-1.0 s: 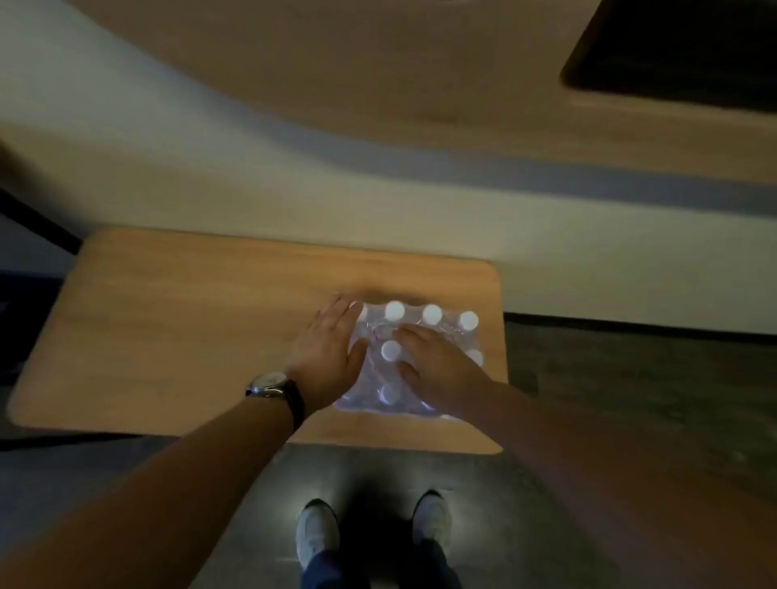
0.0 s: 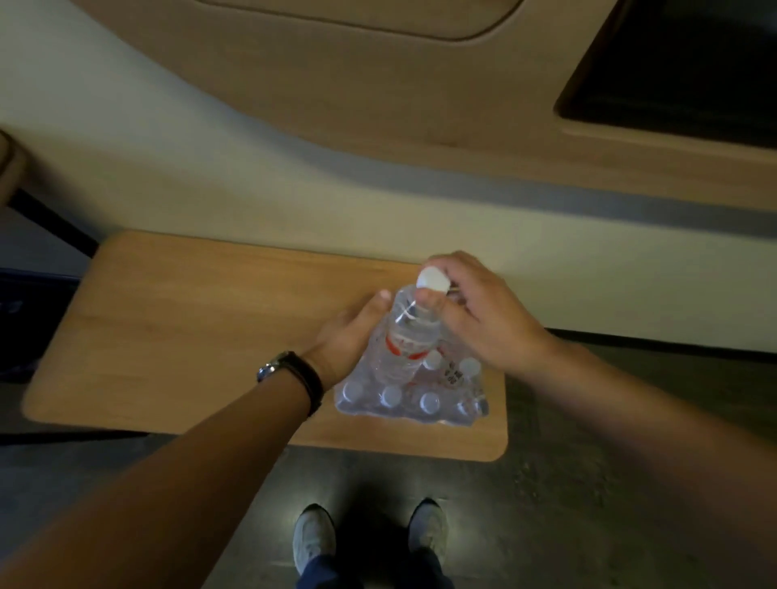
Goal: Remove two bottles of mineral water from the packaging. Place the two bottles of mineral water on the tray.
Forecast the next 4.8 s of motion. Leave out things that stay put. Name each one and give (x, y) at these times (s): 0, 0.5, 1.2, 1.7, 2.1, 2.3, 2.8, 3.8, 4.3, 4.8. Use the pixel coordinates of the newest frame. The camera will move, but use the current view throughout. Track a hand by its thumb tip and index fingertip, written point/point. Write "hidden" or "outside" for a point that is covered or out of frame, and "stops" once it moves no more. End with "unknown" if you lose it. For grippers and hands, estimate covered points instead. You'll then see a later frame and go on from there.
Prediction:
red-label water bottle with white cap: (410, 334) (371, 341) (371, 350) (99, 548) hidden hidden hidden hidden outside outside
red-label water bottle with white cap: hidden (422, 369) (446, 344) (269, 437) outside hidden hidden hidden outside outside
left hand: (392, 291)/(402, 298) (400, 333)/(390, 340) (392, 332)/(384, 339) (126, 467)/(135, 457) unknown
right hand: (417, 288)/(418, 277) (421, 369)/(428, 350) (472, 278)/(461, 277) (158, 287)/(206, 339) unknown

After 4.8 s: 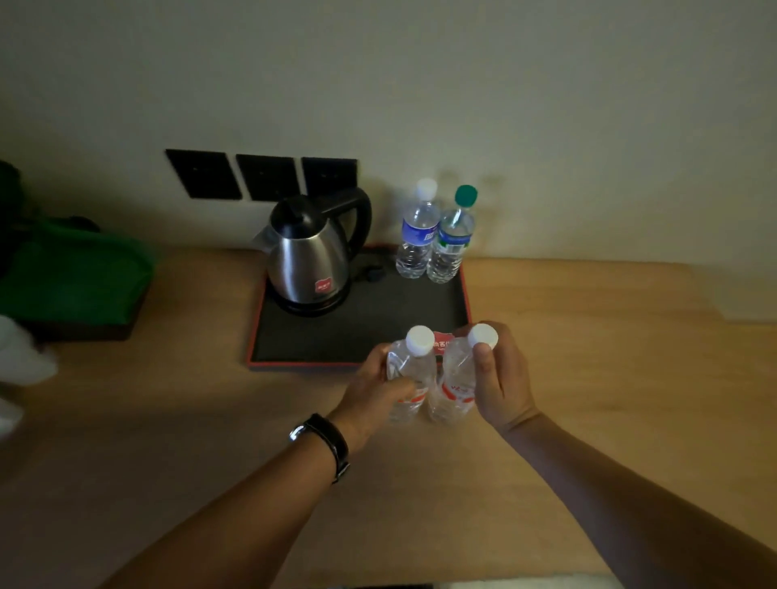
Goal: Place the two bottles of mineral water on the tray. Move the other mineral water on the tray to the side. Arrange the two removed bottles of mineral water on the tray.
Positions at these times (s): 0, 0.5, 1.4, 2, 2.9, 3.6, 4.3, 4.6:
red-label water bottle with white cap: (410, 380) (426, 366) (436, 364) (436, 364) (436, 364) (436, 364) (437, 344) (436, 251)
red-label water bottle with white cap: (460, 380) (469, 370) (482, 363) (482, 363) (482, 363) (482, 363) (484, 347) (472, 259)
blue-label water bottle with white cap: (418, 231) (418, 231) (423, 228) (488, 222) (733, 390) (756, 362) stops
water bottle with green cap: (452, 237) (452, 237) (452, 236) (518, 238) (770, 416) (759, 410) (759, 410) hidden
left hand: (417, 389)/(412, 350) (445, 379)/(423, 347) (444, 218)/(430, 197) (516, 193)/(507, 180) (758, 379)/(743, 352) (493, 318)/(492, 302) (452, 325)/(445, 296) (445, 230)/(448, 205)
right hand: (487, 335)/(470, 333) (492, 339)/(471, 325) (452, 215)/(472, 188) (541, 209)/(548, 191) outside (505, 367)/(505, 330) (477, 327)/(474, 309) (470, 232)/(469, 222)

